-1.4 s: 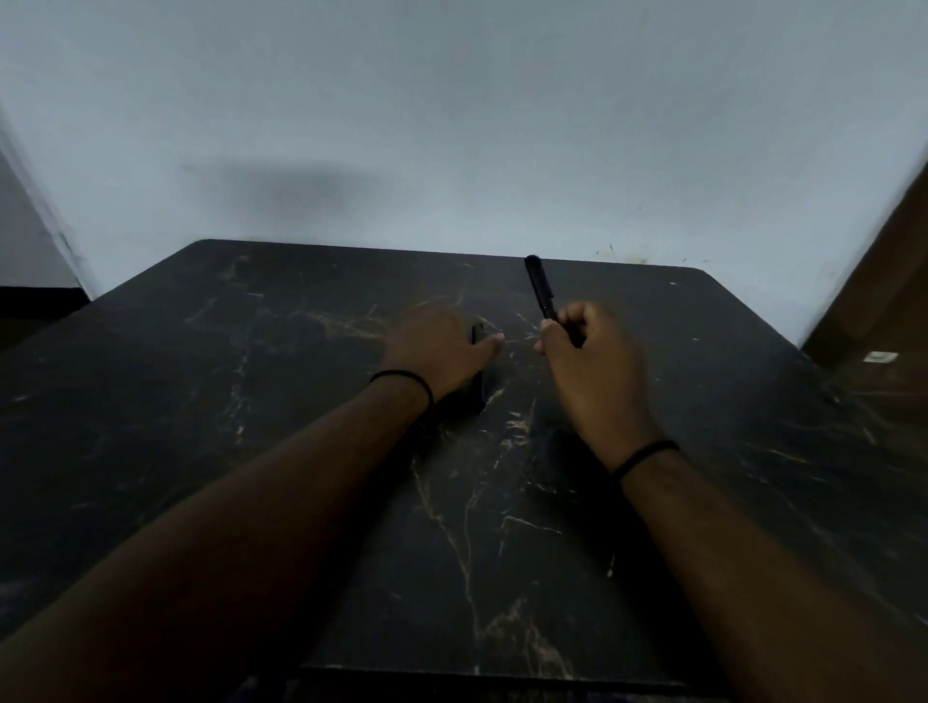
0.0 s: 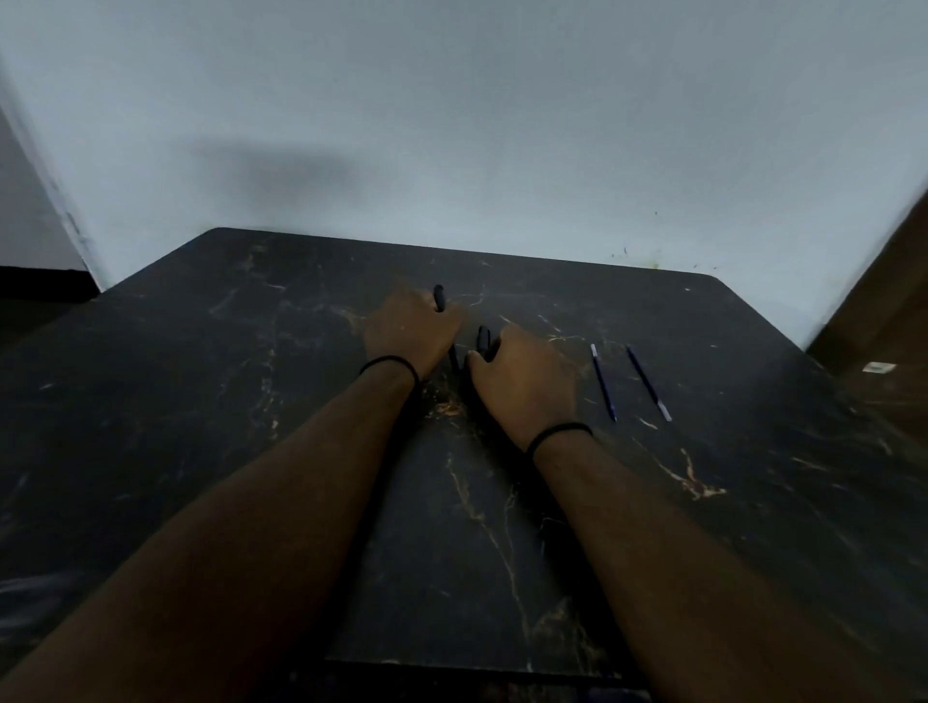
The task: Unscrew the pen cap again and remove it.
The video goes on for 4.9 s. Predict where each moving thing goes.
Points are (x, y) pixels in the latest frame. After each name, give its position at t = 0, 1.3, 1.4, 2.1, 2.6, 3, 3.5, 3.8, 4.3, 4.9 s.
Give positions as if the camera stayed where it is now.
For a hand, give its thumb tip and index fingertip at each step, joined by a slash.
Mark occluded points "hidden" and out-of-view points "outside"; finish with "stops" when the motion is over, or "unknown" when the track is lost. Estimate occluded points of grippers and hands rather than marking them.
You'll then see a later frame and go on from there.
black capped pen: (483, 355) (488, 374) stops
black pen barrel: (452, 352) (533, 364) (533, 361) (518, 332) (534, 332) (532, 336) (522, 336) (517, 354) (532, 351) (521, 352)
black and blue pen cap: (439, 300) (504, 281) (505, 281) (491, 277) (432, 319) hidden hidden hidden hidden hidden
black pen grip with blue tip: hidden hidden hidden hidden (503, 306) (500, 310) (508, 288) (499, 286) (500, 285) (488, 284)
left hand: (449, 297)/(433, 331) (500, 283)/(528, 285) (502, 284)/(529, 282) (488, 279)/(509, 279) (440, 287)/(427, 318) (430, 318)/(412, 337) (500, 274)/(523, 276) (499, 283)/(526, 277) (502, 279)/(539, 274) (490, 275)/(519, 275)
right hand: (473, 345)/(498, 353) (521, 299)/(501, 311) (522, 299)/(502, 315) (508, 295)/(507, 342) (518, 303)/(506, 346) (516, 308)/(507, 351) (527, 303)/(500, 319) (509, 312)/(480, 335) (510, 313)/(509, 339) (513, 304)/(484, 328)

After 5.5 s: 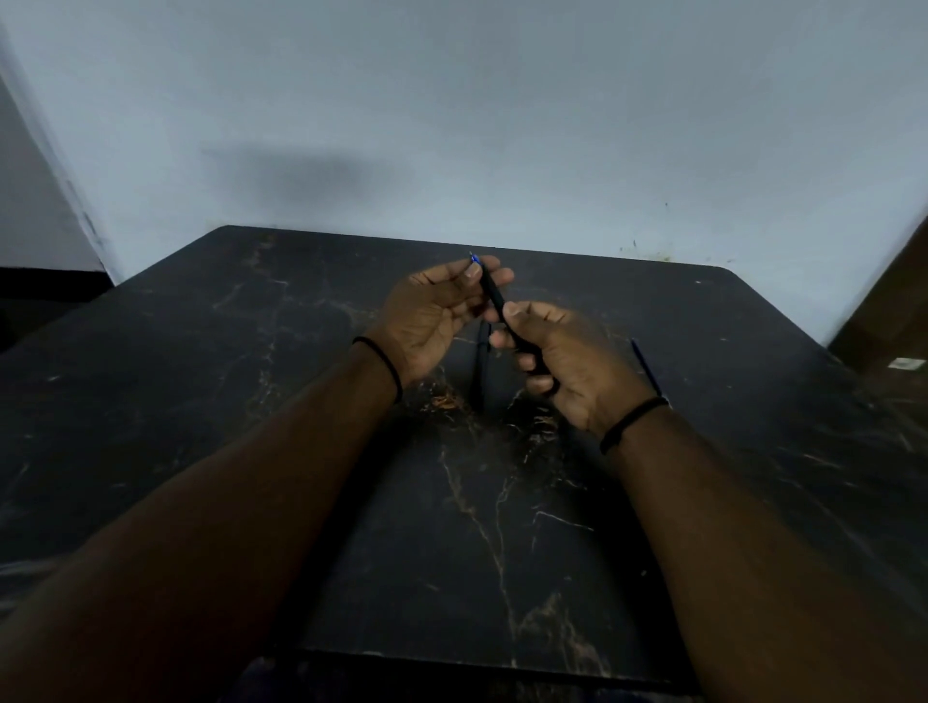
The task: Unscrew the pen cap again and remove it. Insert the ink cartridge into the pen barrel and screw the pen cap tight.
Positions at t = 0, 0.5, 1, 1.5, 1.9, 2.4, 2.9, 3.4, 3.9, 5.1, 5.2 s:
black pen barrel: (526, 348) (523, 349) (527, 349) (527, 352) (525, 352) (526, 353) (527, 355) (527, 356) (538, 315) (504, 303) (508, 305)
black pen grip with blue tip: (484, 277) (478, 276) (479, 278) (481, 279) (482, 281) (482, 281) (472, 273) (457, 268) (482, 291) hidden hidden
blue ink cartridge: hidden hidden hidden hidden hidden hidden (495, 302) (492, 304) (549, 253) (650, 294) (662, 324)
left hand: (477, 275)/(495, 268) (475, 274)/(489, 268) (477, 278)/(489, 270) (476, 278)/(490, 271) (476, 279)/(490, 271) (478, 280)/(492, 273) (469, 270)/(481, 265) (451, 257)/(465, 262) (474, 268)/(486, 281) (498, 282)/(513, 295) (502, 282)/(516, 296)
right hand: (505, 309)/(492, 320) (499, 315)/(499, 318) (495, 316)/(507, 312) (495, 309)/(503, 310) (493, 316)/(504, 314) (494, 309)/(502, 314) (495, 319)/(498, 312) (503, 313)/(498, 319) (542, 264)/(544, 265) (639, 275)/(641, 289) (650, 308)/(659, 324)

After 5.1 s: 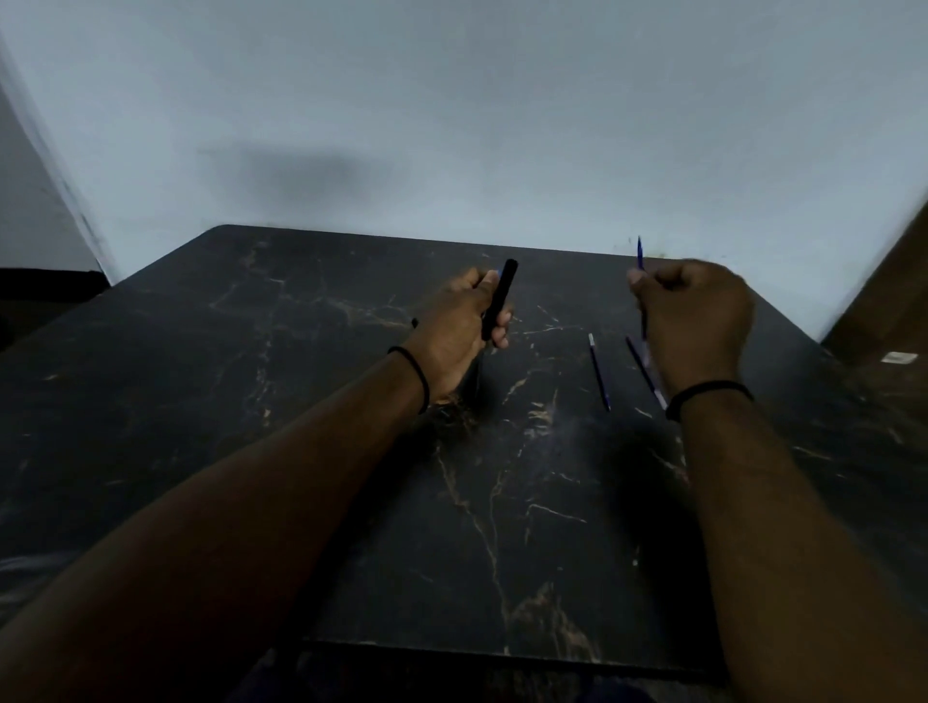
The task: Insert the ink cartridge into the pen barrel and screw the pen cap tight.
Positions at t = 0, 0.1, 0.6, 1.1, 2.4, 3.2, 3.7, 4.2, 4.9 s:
black pen barrel: (499, 300) (502, 302) (500, 300) (500, 300) (493, 298) (494, 300) (492, 301) (463, 289) (489, 304)
blue ink cartridge: (642, 290) (656, 320) (659, 371) stops
blue ink cartridge with white end: (599, 373) (599, 373) (599, 373) (599, 373) (643, 373) (626, 372) (569, 370) (534, 307) (588, 269)
left hand: (493, 279)/(507, 292) (497, 279)/(511, 293) (495, 281)/(510, 292) (494, 281)/(508, 294) (486, 278)/(499, 294) (486, 278)/(500, 294) (486, 278)/(501, 293) (452, 261)/(460, 278) (482, 274)/(489, 283)
right hand: (632, 271)/(635, 285) (643, 304)/(653, 320) (652, 346)/(675, 341) (646, 312)/(647, 333) (649, 347)/(653, 352) (605, 347)/(633, 354) (561, 360)/(582, 377) (543, 307)/(520, 290) (575, 267)/(538, 273)

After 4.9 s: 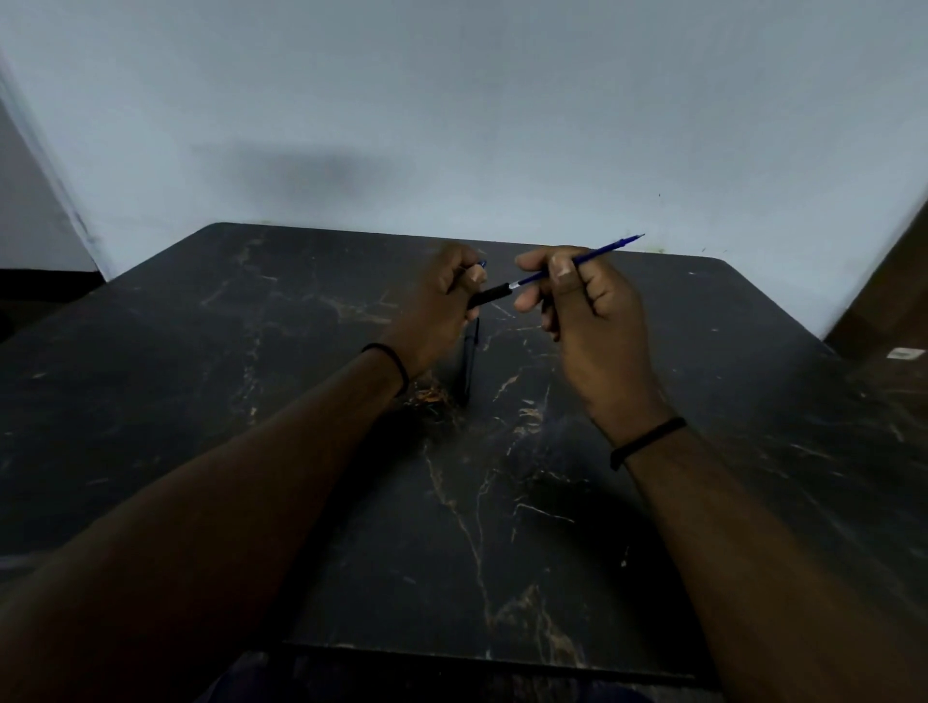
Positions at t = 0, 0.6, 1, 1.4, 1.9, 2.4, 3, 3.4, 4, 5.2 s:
black pen barrel: (478, 299) (504, 306) (518, 317) (521, 331) (524, 330) (537, 320) stops
black pen grip with blue tip: (481, 261) (471, 270) (464, 275) (455, 273) (454, 275) (492, 284) (498, 285) stops
blue ink cartridge with white end: (576, 261) (523, 274) (491, 288) (479, 305) (482, 305) hidden hidden hidden hidden hidden
left hand: (471, 268)/(477, 277) (510, 282)/(518, 290) (459, 263)/(473, 273) (447, 257)/(458, 263) (446, 257)/(459, 263) (488, 271)/(491, 282) (492, 280)/(501, 282) (493, 281)/(505, 280) stops
right hand: (563, 260)/(525, 265) (503, 295)/(515, 294) (501, 307)/(501, 323) (497, 323)/(501, 346) (501, 323)/(505, 344) (512, 311)/(516, 319) (525, 308)/(523, 329) (526, 308)/(521, 337) (512, 314)/(529, 318) (518, 312)/(522, 329)

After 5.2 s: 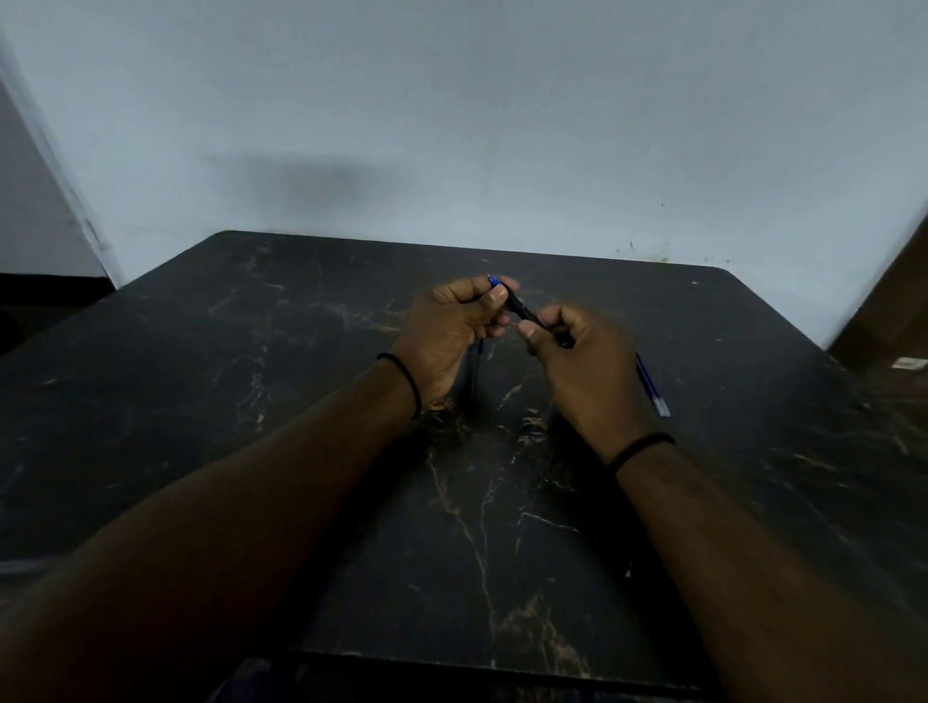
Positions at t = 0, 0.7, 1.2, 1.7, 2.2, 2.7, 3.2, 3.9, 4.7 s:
black pen barrel: (548, 328) (549, 329) (525, 340) (521, 349) (543, 339) (550, 331) (531, 342) (504, 375) hidden
black and blue pen cap: hidden (428, 345) (437, 310) (459, 300) (494, 301) (508, 286) (500, 279) (504, 338) (489, 338)
black pen grip with blue tip: (506, 294) (515, 285) (487, 306) (481, 324) hidden hidden hidden hidden hidden
left hand: (500, 296)/(516, 293) (440, 307)/(405, 339) (434, 298)/(439, 322) (451, 286)/(465, 304) (490, 298)/(498, 313) (502, 284)/(511, 304) (485, 271)/(493, 293) (463, 324)/(442, 344) (465, 335)/(448, 354)
right hand: (523, 322)/(527, 339) (533, 310)/(518, 337) (508, 329)/(503, 353) (499, 339)/(496, 351) (514, 324)/(522, 313) (528, 312)/(522, 325) (513, 329)/(512, 325) (504, 353)/(529, 389) (482, 345)/(500, 362)

